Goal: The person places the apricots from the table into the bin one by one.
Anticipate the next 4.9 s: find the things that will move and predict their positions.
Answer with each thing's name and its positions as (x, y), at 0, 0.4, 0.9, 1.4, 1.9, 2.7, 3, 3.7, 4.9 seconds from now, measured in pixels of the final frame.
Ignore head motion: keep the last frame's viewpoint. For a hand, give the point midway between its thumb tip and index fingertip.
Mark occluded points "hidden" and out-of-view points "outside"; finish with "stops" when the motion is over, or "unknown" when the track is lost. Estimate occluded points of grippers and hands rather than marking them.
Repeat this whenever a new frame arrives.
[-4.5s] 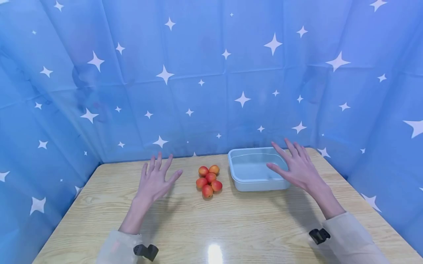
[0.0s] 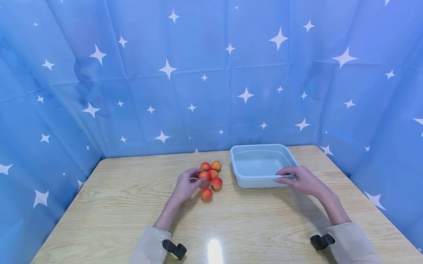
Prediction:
red-orange apricot: (204, 177) (206, 174) (212, 170) (220, 166) (229, 164) (242, 165) (244, 165) (246, 166) (252, 161)
left hand: (211, 176) (213, 172) (218, 168) (226, 165) (235, 163) (249, 163) (250, 164) (251, 164) (237, 172)

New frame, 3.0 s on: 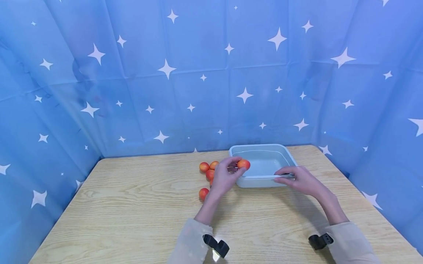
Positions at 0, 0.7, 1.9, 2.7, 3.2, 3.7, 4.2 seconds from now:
left hand: (249, 164) (250, 164) (236, 172) (223, 178) (218, 183) (214, 189) (212, 192)

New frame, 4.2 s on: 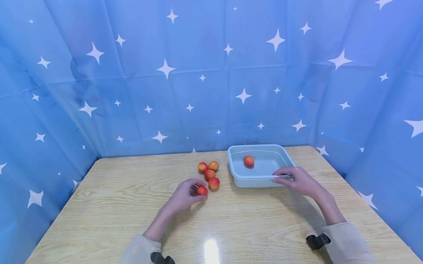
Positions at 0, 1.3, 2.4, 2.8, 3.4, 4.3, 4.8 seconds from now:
red-orange apricot: (202, 192) (208, 174) (231, 166) (240, 165) (261, 174) stops
left hand: (211, 192) (216, 174) (238, 165) (247, 166) (251, 165) (246, 167) (235, 172)

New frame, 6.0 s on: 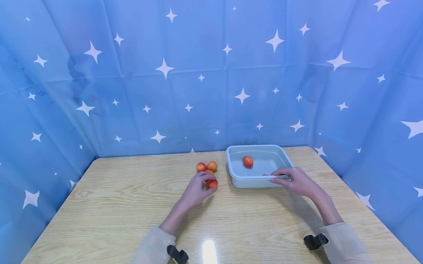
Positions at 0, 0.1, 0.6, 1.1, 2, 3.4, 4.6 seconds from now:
red-orange apricot: (212, 184) (212, 184) (213, 185) (215, 178) (228, 166) (253, 174) (253, 174)
left hand: (220, 184) (220, 185) (220, 185) (222, 178) (236, 165) (252, 164) (236, 167)

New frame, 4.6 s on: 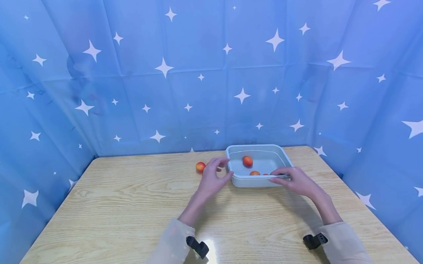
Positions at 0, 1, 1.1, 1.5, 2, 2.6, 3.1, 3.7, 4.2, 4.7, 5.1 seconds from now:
red-orange apricot: (208, 175) (208, 175) (208, 175) (208, 175) (207, 176) (209, 179) (212, 174) (218, 165) (228, 162) (238, 161) (244, 162)
left hand: (236, 167) (219, 173) (218, 174) (216, 177) (214, 177) (216, 179) (219, 173) (225, 165) (235, 162) (246, 161) (252, 161)

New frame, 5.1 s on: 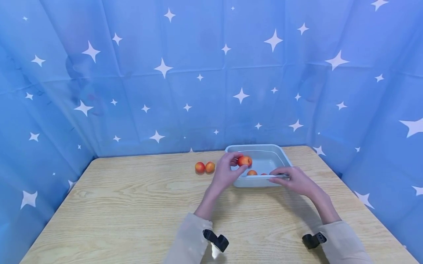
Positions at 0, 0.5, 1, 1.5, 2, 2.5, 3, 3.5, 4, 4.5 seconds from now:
red-orange apricot: (243, 161) (240, 174) stops
red-orange apricot: (200, 168) (200, 168) (200, 168) (200, 168) (200, 168) (200, 168) (200, 168) (198, 169) (197, 165) (204, 159)
left hand: (251, 161) (252, 161) (248, 161) (236, 160) (226, 162) (216, 163) (211, 165) (206, 169) (205, 165) (212, 158)

